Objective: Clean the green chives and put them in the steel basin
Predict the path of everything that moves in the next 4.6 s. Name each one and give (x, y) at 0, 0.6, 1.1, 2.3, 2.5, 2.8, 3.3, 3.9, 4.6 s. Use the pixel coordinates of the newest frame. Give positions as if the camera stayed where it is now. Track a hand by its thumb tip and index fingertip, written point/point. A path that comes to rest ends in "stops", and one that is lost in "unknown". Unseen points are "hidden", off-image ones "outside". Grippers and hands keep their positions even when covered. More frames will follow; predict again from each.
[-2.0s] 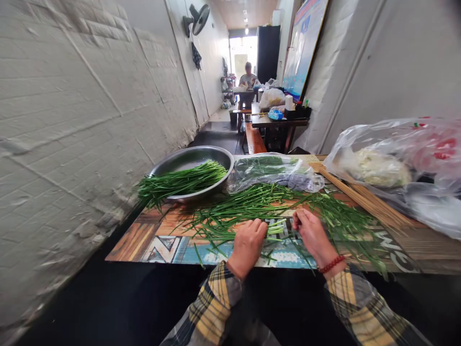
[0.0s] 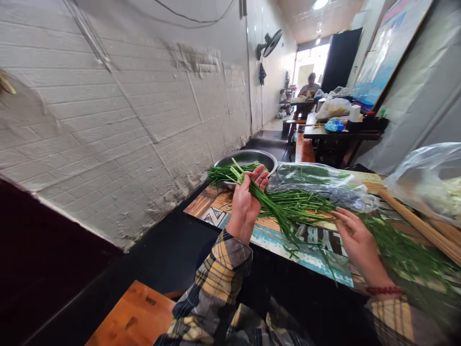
bunch of green chives: (265, 200) (273, 198) (278, 195) (274, 196) (278, 198) (291, 207) (273, 197) (268, 203) (268, 199)
left hand: (247, 173)/(253, 175) (257, 174)/(263, 175) (263, 174)/(268, 175) (260, 173)/(264, 175) (265, 176)/(268, 178) (280, 177)/(282, 182) (258, 174)/(261, 179) (249, 174)/(252, 178) (252, 174)/(255, 179)
right hand: (336, 222)/(330, 215) (292, 205)/(287, 206) (304, 198)/(296, 197) (302, 223)/(293, 216) (312, 225)/(301, 219) (329, 232)/(315, 229) (352, 219)/(345, 207) (288, 219)/(280, 213) (285, 217)/(283, 203)

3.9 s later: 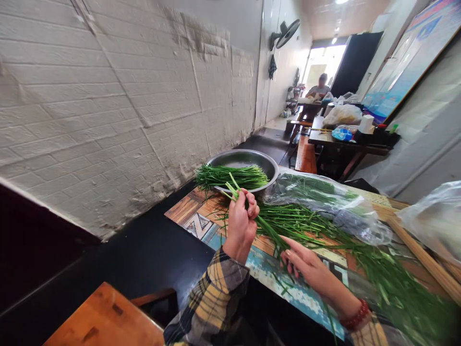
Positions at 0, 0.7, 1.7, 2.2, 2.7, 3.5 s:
bunch of green chives: (263, 226) (265, 224) (280, 239) (288, 238) (265, 234) (282, 227)
left hand: (245, 187)/(248, 193) (249, 188)/(251, 194) (294, 218)/(290, 228) (305, 228)/(299, 239) (269, 205)/(270, 215) (264, 245)/(260, 228)
right hand: (285, 249)/(276, 235) (283, 245)/(281, 224) (301, 207)/(284, 191) (300, 202)/(292, 188) (264, 232)/(250, 227) (275, 221)/(273, 232)

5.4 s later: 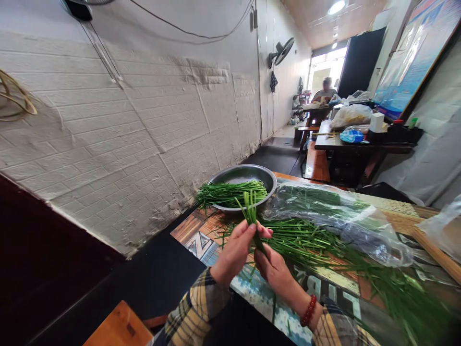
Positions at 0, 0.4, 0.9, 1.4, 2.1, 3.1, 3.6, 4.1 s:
bunch of green chives: (255, 231) (232, 175) (238, 190) (239, 191) hidden hidden hidden hidden
left hand: (258, 224)/(262, 232) (237, 175)/(237, 179) (248, 198)/(244, 181) (240, 190)/(244, 180) (241, 195)/(248, 181) (262, 245)/(272, 233) (260, 240)/(271, 229) (256, 221)/(262, 208)
right hand: (256, 251)/(254, 258) (250, 258)/(252, 271) (252, 258)/(251, 270) (251, 259)/(252, 270) (251, 259)/(251, 270) (239, 297)/(241, 290) (301, 251)/(296, 252) (310, 260)/(311, 263)

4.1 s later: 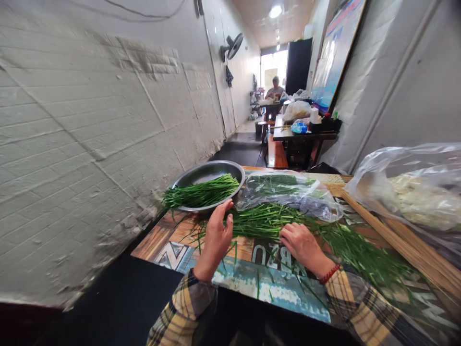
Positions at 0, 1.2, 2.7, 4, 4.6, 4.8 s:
left hand: (231, 216)/(235, 202) (275, 217)/(276, 221) (276, 218)/(278, 223) (272, 210)/(273, 216) (275, 217)/(273, 224) (274, 216)/(272, 224)
right hand: (281, 237)/(282, 239) (281, 215)/(280, 219) (284, 213)/(283, 214) (280, 216)/(281, 210) (285, 217)/(280, 213) (293, 213)/(288, 211)

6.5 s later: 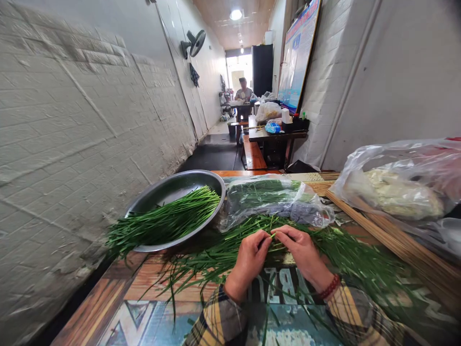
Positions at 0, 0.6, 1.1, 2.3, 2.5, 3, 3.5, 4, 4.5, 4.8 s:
small bunch of chive stalks: (267, 239) (263, 234) (270, 237) (249, 246) (242, 240) (221, 220) (239, 225) (252, 232) (246, 226) (249, 227)
left hand: (271, 239)/(270, 249) (267, 234)/(266, 243) (272, 237)/(272, 241) (226, 219)/(229, 222) (220, 218)/(222, 221) (224, 217)/(226, 222) (245, 226)/(245, 227) (259, 232)/(261, 238) (254, 229)/(255, 233) (255, 227)/(258, 235)
right hand: (276, 233)/(272, 236) (296, 221)/(294, 228) (275, 237)/(275, 241) (264, 259)/(257, 265) (273, 255)/(270, 262) (292, 252)/(281, 256) (282, 251)/(282, 251) (286, 233)/(285, 233) (296, 224)/(293, 220) (295, 225)/(293, 220)

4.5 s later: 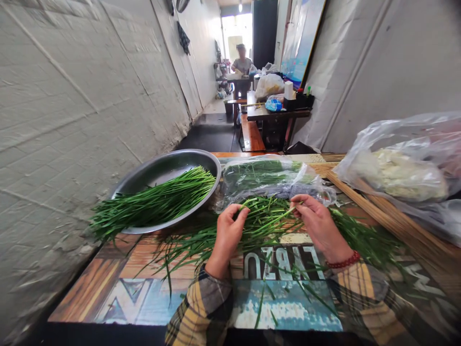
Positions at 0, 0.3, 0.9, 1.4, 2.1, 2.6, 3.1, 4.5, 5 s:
small bunch of chive stalks: (241, 208) (244, 209) (268, 221) (267, 220) (269, 218) (264, 216) (267, 222) (271, 223) hidden
left hand: (249, 210)/(250, 215) (250, 209)/(253, 216) (272, 224)/(268, 233) (267, 219)/(263, 228) (272, 217)/(269, 228) (266, 217)/(262, 227) (269, 220)/(264, 231) (272, 226)/(271, 234) unknown
right hand: (293, 205)/(290, 201) (292, 207)/(291, 201) (279, 217)/(278, 203) (294, 206)/(298, 190) (278, 220)/(280, 201) (289, 213)/(282, 208) (278, 221)/(272, 220) (278, 223)/(274, 225) (280, 227)/(281, 228)

